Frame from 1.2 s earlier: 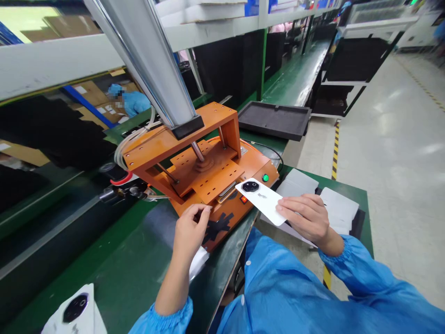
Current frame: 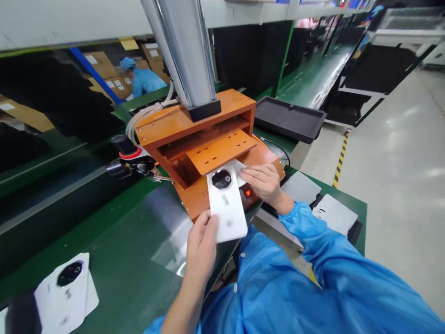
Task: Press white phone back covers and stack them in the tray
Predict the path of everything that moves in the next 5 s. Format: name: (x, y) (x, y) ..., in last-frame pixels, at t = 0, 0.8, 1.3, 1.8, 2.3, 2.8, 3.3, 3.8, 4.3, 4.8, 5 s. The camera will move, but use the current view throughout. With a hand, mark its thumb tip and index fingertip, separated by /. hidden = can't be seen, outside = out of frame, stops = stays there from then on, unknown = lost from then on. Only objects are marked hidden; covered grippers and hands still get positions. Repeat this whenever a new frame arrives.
white phone back cover: (227, 202) (238, 246) (237, 230) (267, 248) (319, 239) (312, 230) stops
white phone back cover: (240, 173) (225, 173) (230, 179) stops
small clear film piece: hidden hidden hidden hidden hidden hidden hidden (148, 253) (148, 255) (164, 271) (170, 275)
left hand: (220, 214)/(221, 213) (221, 260)/(227, 260) (220, 244)/(220, 245) (242, 267)/(245, 266) (254, 286)/(261, 283) (197, 286)/(202, 276) (182, 313)/(180, 291) (154, 259)/(150, 252) (148, 260)/(151, 256) (151, 255)/(138, 240) (86, 276)/(57, 288)
right hand: (247, 179)/(238, 176) (232, 182)/(226, 178) (280, 191)/(271, 179) (266, 268)/(252, 247) (322, 240)/(326, 241) (297, 235)/(292, 228) (193, 274)/(186, 277) (151, 253)/(151, 252) (153, 257)/(156, 256) (175, 270)/(170, 274) (177, 273)/(177, 279)

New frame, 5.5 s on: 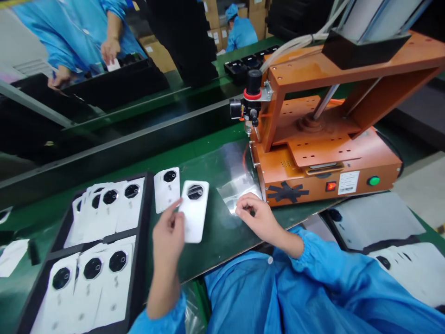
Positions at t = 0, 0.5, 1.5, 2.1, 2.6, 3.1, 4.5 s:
white phone back cover: (193, 212) (224, 229) (222, 223) (223, 223) (224, 227) (221, 232) (382, 220)
small clear film piece: (234, 209) (224, 194) (212, 211) (212, 211) hidden hidden hidden
left hand: (181, 212)/(179, 201) (223, 257)/(222, 234) (239, 244)/(231, 229) (239, 244)/(231, 230) (248, 249)/(232, 227) (233, 257)/(228, 235) (306, 179)/(299, 183)
right hand: (237, 210)/(238, 214) (227, 193)/(227, 197) (215, 205)/(216, 209) (213, 208)/(217, 209) (230, 222)/(225, 214) (235, 249)/(224, 242) (412, 255)/(401, 242)

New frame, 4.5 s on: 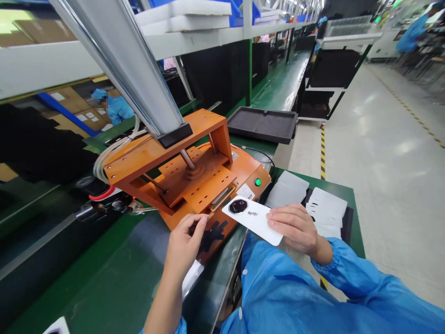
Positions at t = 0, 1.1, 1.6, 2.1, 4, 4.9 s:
white phone back cover: (221, 197) (214, 189) (231, 280) (237, 254) (309, 229) (309, 229)
white phone back cover: (254, 218) (240, 189) (211, 188) (209, 189) (220, 197) (220, 197)
left hand: (207, 218)/(209, 221) (205, 187)/(202, 189) (222, 298)/(225, 287) (224, 275)/(228, 270) (152, 295)/(157, 291) (156, 305)/(151, 299)
right hand: (278, 228)/(267, 226) (257, 195)/(247, 194) (216, 188)/(211, 189) (223, 199)/(218, 196) (277, 232)/(276, 232) (162, 288)/(155, 288)

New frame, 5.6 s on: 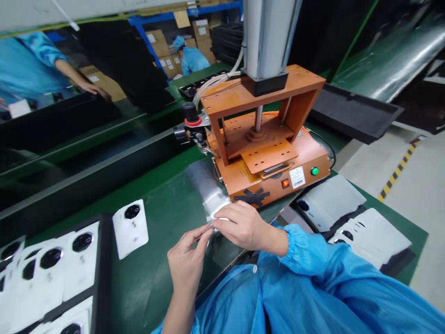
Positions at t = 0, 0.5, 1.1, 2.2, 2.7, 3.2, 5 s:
white phone back cover: (132, 227) (132, 227) (132, 227) (115, 225) (198, 249) (200, 247) (197, 250)
small clear film piece: (213, 224) (203, 231) (192, 240) (199, 230) (193, 226) (184, 237) hidden
left hand: (210, 231)/(208, 228) (142, 311)/(150, 304) outside (103, 231)/(95, 235) (192, 268)/(177, 258) (215, 271)/(199, 256) (199, 278)/(196, 258)
right hand: (217, 228)/(214, 225) (199, 275)/(192, 279) (196, 239)/(193, 241) (201, 227)/(202, 230) (196, 223)/(197, 226) (184, 236)/(187, 239) (221, 256)/(211, 258)

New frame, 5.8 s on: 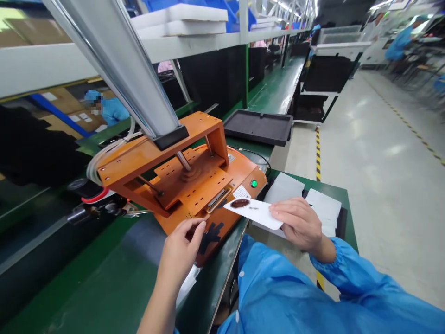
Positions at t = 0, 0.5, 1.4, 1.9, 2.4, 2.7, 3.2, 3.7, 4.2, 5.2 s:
white phone back cover: (217, 199) (213, 193) (238, 275) (237, 259) (228, 247) (226, 248) (258, 253) (310, 236) (303, 229) (303, 229)
white phone back cover: (254, 212) (256, 200) (204, 190) (205, 192) (211, 196) stops
left hand: (205, 223)/(205, 224) (208, 198)/(204, 200) (220, 300)/(229, 297) (220, 272)/(225, 269) (211, 268)/(215, 266) (210, 267)/(213, 266) (240, 278)/(242, 266) (255, 292)/(256, 278) (182, 294)/(181, 281) outside
right hand: (279, 218)/(271, 215) (279, 213)/(267, 212) (212, 191)/(206, 192) (212, 205)/(208, 194) (263, 195)/(254, 187) (263, 194)/(252, 186) (259, 265)/(251, 255) (322, 240)/(324, 236) (284, 237)/(281, 236) (190, 312)/(176, 300)

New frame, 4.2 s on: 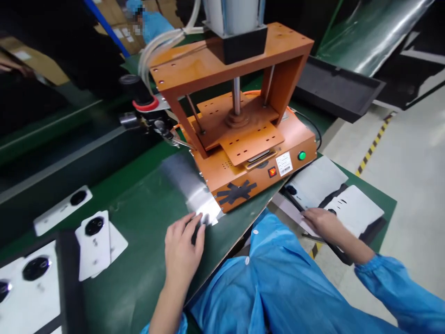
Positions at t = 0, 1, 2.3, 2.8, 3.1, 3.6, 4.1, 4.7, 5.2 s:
white phone back cover: (63, 211) (63, 211) (63, 211) (67, 190) (82, 200) (107, 217) (161, 269) (156, 270) (156, 270)
small clear film piece: hidden hidden (198, 254) (201, 248) (201, 248) (200, 247) (165, 242) (164, 248) (164, 247)
left hand: (205, 229)/(205, 219) (198, 273)/(185, 257) (189, 260)/(187, 242) (117, 185)/(112, 180) unknown
right hand: (305, 222)/(301, 220) (209, 244)/(199, 231) (210, 261)/(206, 263) (215, 245)/(209, 247) (213, 245)/(206, 250) (211, 246)/(207, 248) (171, 233)/(173, 237) (165, 245)/(170, 247) (166, 242)/(171, 243)

